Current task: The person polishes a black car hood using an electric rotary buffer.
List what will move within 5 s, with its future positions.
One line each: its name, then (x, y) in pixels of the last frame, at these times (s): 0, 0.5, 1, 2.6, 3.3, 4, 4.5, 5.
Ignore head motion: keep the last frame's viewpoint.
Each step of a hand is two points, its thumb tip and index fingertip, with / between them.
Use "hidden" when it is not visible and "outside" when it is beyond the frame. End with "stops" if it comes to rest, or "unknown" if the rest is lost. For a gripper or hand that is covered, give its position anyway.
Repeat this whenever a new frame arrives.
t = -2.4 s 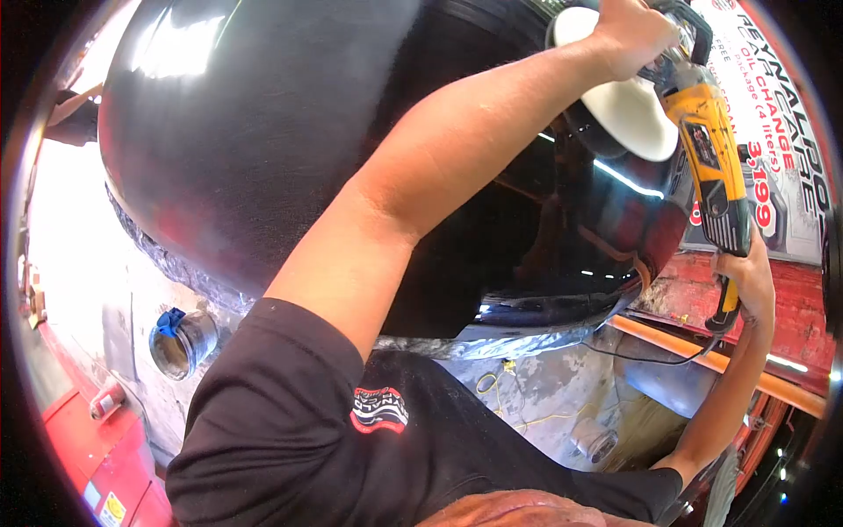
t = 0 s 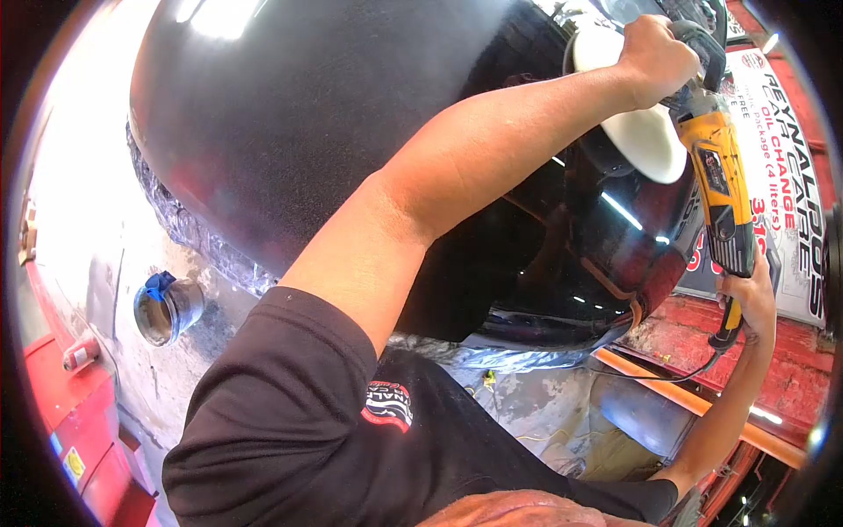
yellow rotary buffer with white pad: (707, 136) hidden hidden hidden (663, 25) (677, 59) (668, 58) (656, 58)

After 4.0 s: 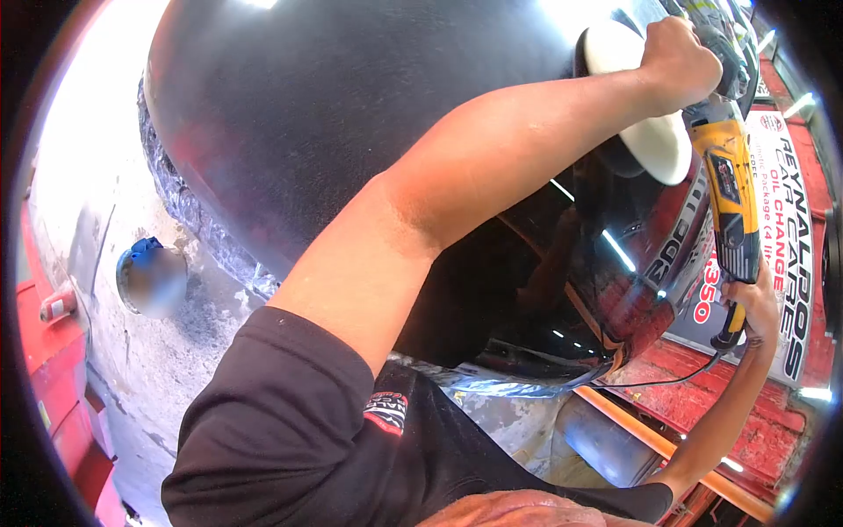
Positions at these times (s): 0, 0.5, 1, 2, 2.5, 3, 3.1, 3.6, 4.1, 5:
yellow rotary buffer with white pad: (719, 142) (715, 146) (710, 150) (707, 88) (717, 118) (723, 144) (725, 147) (723, 197) (714, 250) (684, 316)

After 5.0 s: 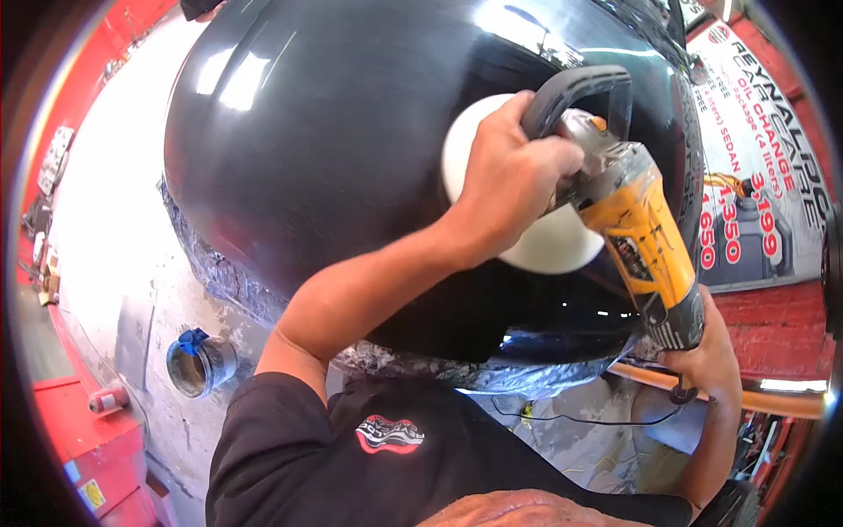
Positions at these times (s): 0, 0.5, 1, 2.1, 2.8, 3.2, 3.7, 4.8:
yellow rotary buffer with white pad: (624, 215) (589, 58) hidden (573, 70) (649, 345) (683, 285) (647, 118) (668, 328)
left hand: (575, 153)/(570, 136) outside/(541, 10) unknown
right hand: (664, 356)/(673, 287) (668, 183)/(661, 147) unknown

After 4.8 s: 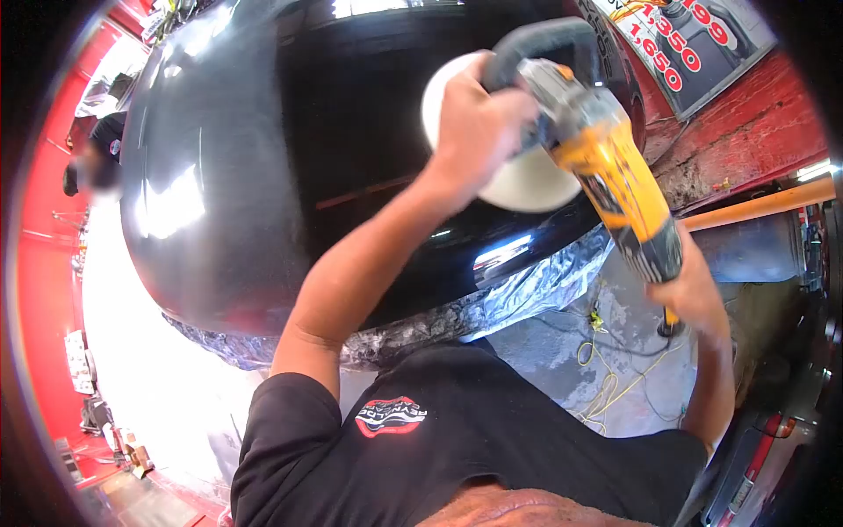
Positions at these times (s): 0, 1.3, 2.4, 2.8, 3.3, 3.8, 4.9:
yellow rotary buffer with white pad: (593, 152) (553, 3) (646, 262) (637, 151) (583, 14) (637, 66) (681, 155)
left hand: (527, 102)/(522, 91) outside (614, 215)/(611, 198) (587, 87)/(584, 77) outside outside/(578, 7) (663, 97)/(662, 90)
right hand: (650, 285)/(651, 222) (624, 91)/(616, 74) (647, 387)/(672, 325) (673, 303)/(688, 240) (652, 93)/(639, 67) (680, 158)/(674, 130) (700, 280)/(704, 243)

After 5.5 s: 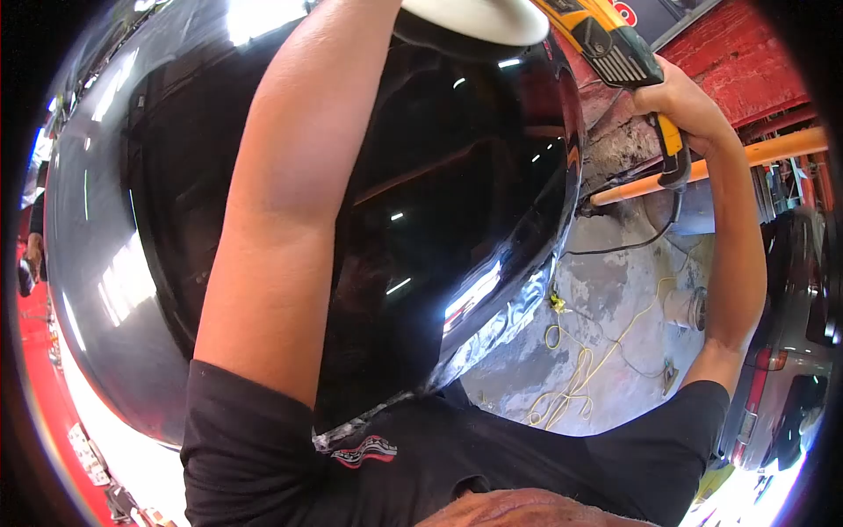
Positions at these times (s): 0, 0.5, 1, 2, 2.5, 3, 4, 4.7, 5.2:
yellow rotary buffer with white pad: (638, 179) (628, 155) (602, 387) (248, 48) (125, 152) (358, 1) (141, 217) (349, 74) (123, 225)

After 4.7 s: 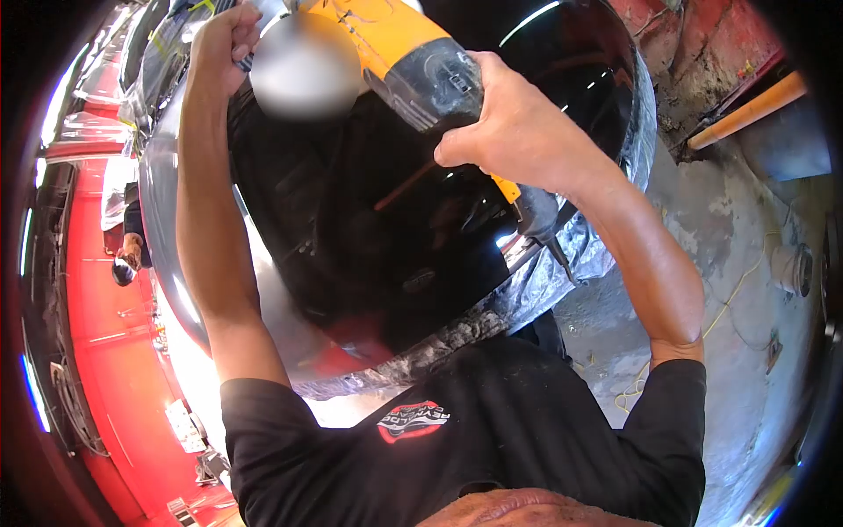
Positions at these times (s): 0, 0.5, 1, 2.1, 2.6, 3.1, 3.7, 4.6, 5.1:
yellow rotary buffer with white pad: (362, 24) (220, 160) (266, 67) (199, 161) (266, 76) (295, 170) (372, 339) (372, 132) (298, 96)
left hand: (255, 10)/(252, 14) (154, 185)/(150, 188) (188, 74)/(186, 79) (147, 179)/(144, 183) (178, 87)/(177, 98) unknown
right hand: (446, 145)/(464, 80) (306, 236)/(309, 162) (343, 154)/(360, 88) (273, 218)/(277, 153) (340, 135)/(342, 88) unknown

